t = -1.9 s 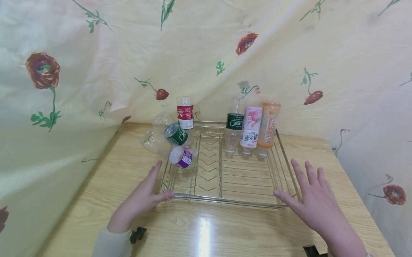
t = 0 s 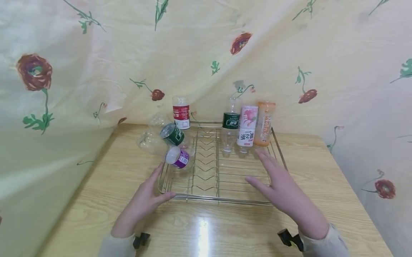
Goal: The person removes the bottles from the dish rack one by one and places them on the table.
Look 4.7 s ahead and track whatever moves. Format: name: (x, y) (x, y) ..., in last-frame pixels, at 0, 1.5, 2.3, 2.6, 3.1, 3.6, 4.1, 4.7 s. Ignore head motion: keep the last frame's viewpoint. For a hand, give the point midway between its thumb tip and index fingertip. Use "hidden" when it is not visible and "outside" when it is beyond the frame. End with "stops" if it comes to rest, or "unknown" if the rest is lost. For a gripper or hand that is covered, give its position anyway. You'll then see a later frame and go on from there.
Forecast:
right hand: (257, 163) (220, 164) (207, 163) (204, 163) (200, 162) (195, 162) (191, 161) (185, 159)

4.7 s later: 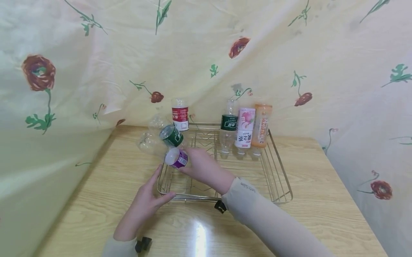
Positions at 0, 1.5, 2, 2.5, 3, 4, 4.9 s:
clear plastic bottle with purple label: (169, 154) (167, 157) (168, 155) (169, 152) (173, 146) (185, 141) (200, 141)
right hand: (185, 160) (180, 160) (179, 159) (180, 157) (182, 156) (195, 151) (214, 149)

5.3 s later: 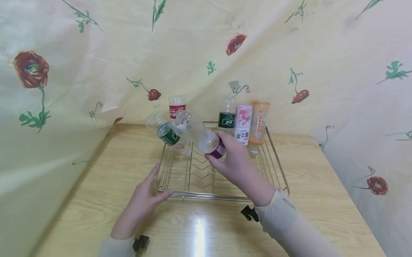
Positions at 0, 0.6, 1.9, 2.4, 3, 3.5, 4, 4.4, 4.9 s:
clear plastic bottle with purple label: (204, 138) (212, 138) (221, 147) (221, 149) (222, 152) (221, 158) (221, 160) (220, 162) (219, 165)
right hand: (215, 146) (225, 145) (234, 152) (235, 154) (236, 156) (236, 161) (235, 164) stops

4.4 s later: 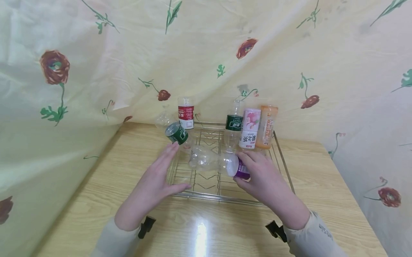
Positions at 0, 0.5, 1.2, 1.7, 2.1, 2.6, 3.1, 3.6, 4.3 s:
clear plastic bottle with purple label: (227, 163) (226, 167) (221, 170) (220, 171) (218, 173) (217, 174) (215, 175) (214, 175) (209, 170)
left hand: (192, 166) (198, 166) (206, 168) (208, 170) (209, 172) (209, 175) (207, 174) (205, 173) (201, 170)
right hand: (241, 167) (241, 169) (238, 171) (235, 172) (232, 174) (229, 176) (227, 177) (226, 177) (231, 169)

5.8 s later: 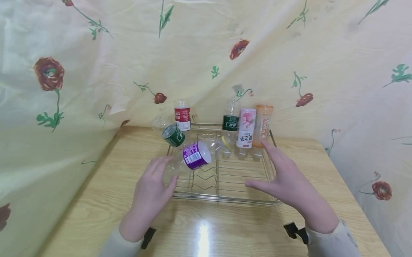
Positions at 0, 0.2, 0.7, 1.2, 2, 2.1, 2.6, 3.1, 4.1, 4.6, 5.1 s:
clear plastic bottle with purple label: (188, 159) (185, 157) (177, 152) (168, 148) (159, 146) (158, 146) (147, 144) (138, 144) (128, 145) stops
left hand: (181, 167) (178, 166) (170, 163) (164, 161) (157, 160) (156, 159) (150, 159) (145, 159) (139, 156) stops
right hand: (260, 161) (263, 163) (273, 168) (282, 172) (287, 180) unknown

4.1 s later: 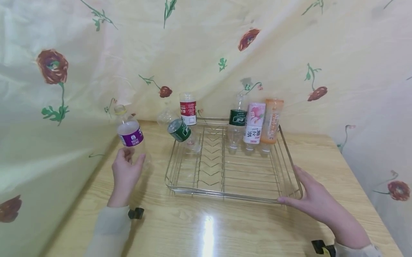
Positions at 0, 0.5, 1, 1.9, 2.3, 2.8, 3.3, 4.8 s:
left hand: (144, 151) (146, 152) (144, 150) (148, 150) (148, 150) (147, 150) (143, 146) (144, 133)

